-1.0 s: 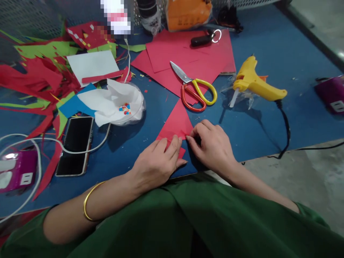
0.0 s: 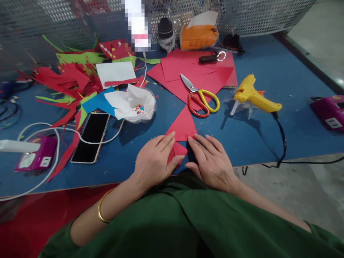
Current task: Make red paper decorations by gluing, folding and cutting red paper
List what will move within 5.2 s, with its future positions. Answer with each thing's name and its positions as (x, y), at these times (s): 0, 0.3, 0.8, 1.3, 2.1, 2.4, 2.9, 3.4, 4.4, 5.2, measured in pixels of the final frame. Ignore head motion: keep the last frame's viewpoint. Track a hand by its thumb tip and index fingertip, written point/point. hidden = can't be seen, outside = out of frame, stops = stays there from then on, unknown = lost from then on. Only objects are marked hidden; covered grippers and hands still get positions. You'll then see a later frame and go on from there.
folded red paper triangle: (180, 136) (182, 133) (181, 134) (180, 133) (179, 133) (179, 134) (176, 141) (177, 141) (196, 137) (193, 138)
left hand: (184, 156)/(176, 138) (187, 159)/(186, 142) (185, 160)/(181, 141) (183, 158)/(181, 140) (182, 157)/(181, 141) (184, 157)/(181, 140) (178, 153)/(171, 131) (183, 151)/(176, 141) (178, 149)/(181, 141) (181, 145)/(180, 145)
right hand: (185, 163)/(188, 140) (185, 165)/(188, 141) (179, 167)/(183, 141) (177, 169)/(183, 139) (178, 179)/(183, 140) (181, 175)/(187, 140) (191, 145)/(186, 140) (190, 139)/(188, 141) (210, 149)/(203, 149) (195, 136)/(191, 139)

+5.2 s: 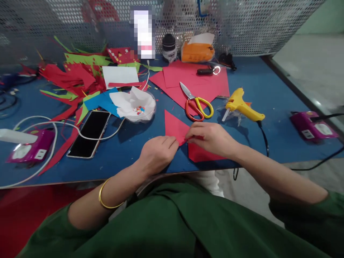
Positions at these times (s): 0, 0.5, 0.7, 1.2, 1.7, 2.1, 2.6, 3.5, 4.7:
folded red paper triangle: (188, 139) (183, 133) stops
left hand: (176, 145)/(176, 146) (174, 140)/(173, 143) (173, 139)/(173, 142) (171, 137)/(169, 141) (170, 139)/(169, 140) (173, 139)/(171, 142) (172, 138)/(171, 141) (172, 137)/(170, 142) (178, 140)/(182, 138)

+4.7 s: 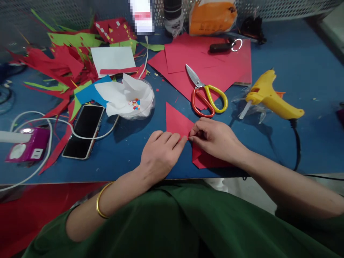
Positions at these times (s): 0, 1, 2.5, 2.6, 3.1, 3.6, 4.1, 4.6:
folded red paper triangle: (188, 132) (192, 141) (189, 137) (188, 138) (191, 138) (199, 134) (183, 130) (178, 127)
left hand: (181, 143)/(185, 139) (188, 157)/(187, 141) (189, 168)/(183, 145) (181, 159)/(179, 143) (175, 142)/(166, 134) (174, 117)/(165, 118) (195, 111)/(186, 111) (184, 111)/(185, 106)
right hand: (193, 137)/(194, 138) (199, 159)/(188, 138) (185, 172)/(182, 142) (183, 171)/(180, 143) (182, 134)/(193, 125) (188, 122)/(199, 112) (190, 103)/(201, 98) (190, 107)/(193, 106)

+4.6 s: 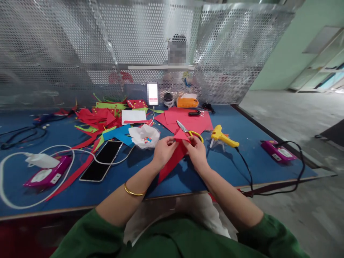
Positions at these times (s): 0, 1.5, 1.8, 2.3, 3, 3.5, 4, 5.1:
folded red paper triangle: (177, 152) (185, 148) (187, 151) (182, 148) (175, 150) stops
yellow hot glue gun: (221, 137) (248, 121) (207, 121) (205, 141) (197, 145) (196, 146) stops
left hand: (180, 142)/(180, 140) (178, 145)/(181, 142) (181, 145)/(183, 143) (176, 140)/(179, 140) stops
right hand: (183, 138)/(185, 139) (231, 125)/(229, 126) (193, 129)/(193, 128) (194, 148)/(196, 142) (189, 152)/(192, 147) (188, 152)/(192, 147) stops

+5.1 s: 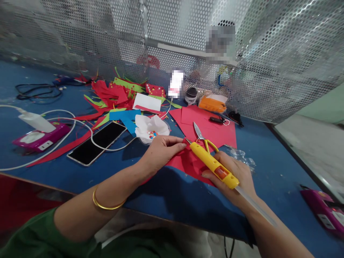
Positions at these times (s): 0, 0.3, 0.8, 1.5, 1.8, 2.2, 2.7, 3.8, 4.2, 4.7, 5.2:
folded red paper triangle: (183, 161) (183, 160) (189, 157) (200, 168) (198, 170) (198, 173) (198, 172) (192, 170) (187, 178) stops
yellow hot glue gun: (213, 164) (214, 165) (226, 161) (244, 152) (244, 156) (251, 163) stops
left hand: (188, 146)/(191, 142) (187, 145)/(192, 142) (186, 145)/(189, 143) (192, 154)/(196, 153) (192, 156)/(197, 155) (194, 156)/(199, 154) (189, 146)/(196, 154) (193, 156)/(191, 162) (195, 161)/(190, 164) (196, 152)/(188, 163) (194, 158)/(188, 166)
right hand: (201, 170)/(212, 166) (200, 169)/(211, 166) (209, 164)/(219, 165) (241, 158)/(245, 153) (245, 162)/(245, 157) (216, 157)/(210, 151) (204, 154)/(203, 153) (196, 162)/(198, 155) (192, 168)/(193, 160) (190, 169)/(194, 158) (189, 166)/(192, 158)

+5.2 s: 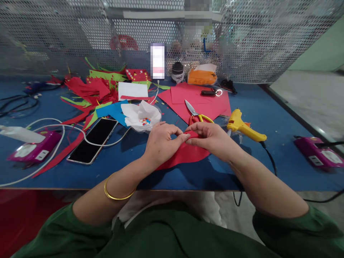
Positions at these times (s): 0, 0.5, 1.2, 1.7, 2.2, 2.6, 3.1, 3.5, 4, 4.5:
left hand: (188, 134)/(183, 142) (190, 131)/(182, 137) (186, 144)/(179, 150) (185, 143)/(178, 151) (185, 144)/(179, 151) (187, 141)/(181, 149) (186, 142)/(180, 151) (186, 141)/(180, 149) (187, 144)/(181, 152) (187, 146)/(182, 154)
right hand: (183, 142)/(185, 134) (186, 142)/(186, 134) (188, 140)/(187, 130) (192, 128)/(190, 128) (188, 140)/(188, 131) (188, 138)/(190, 132) (183, 141)/(190, 136) (187, 140)/(190, 133) (186, 139)/(190, 132) (187, 135)/(189, 134)

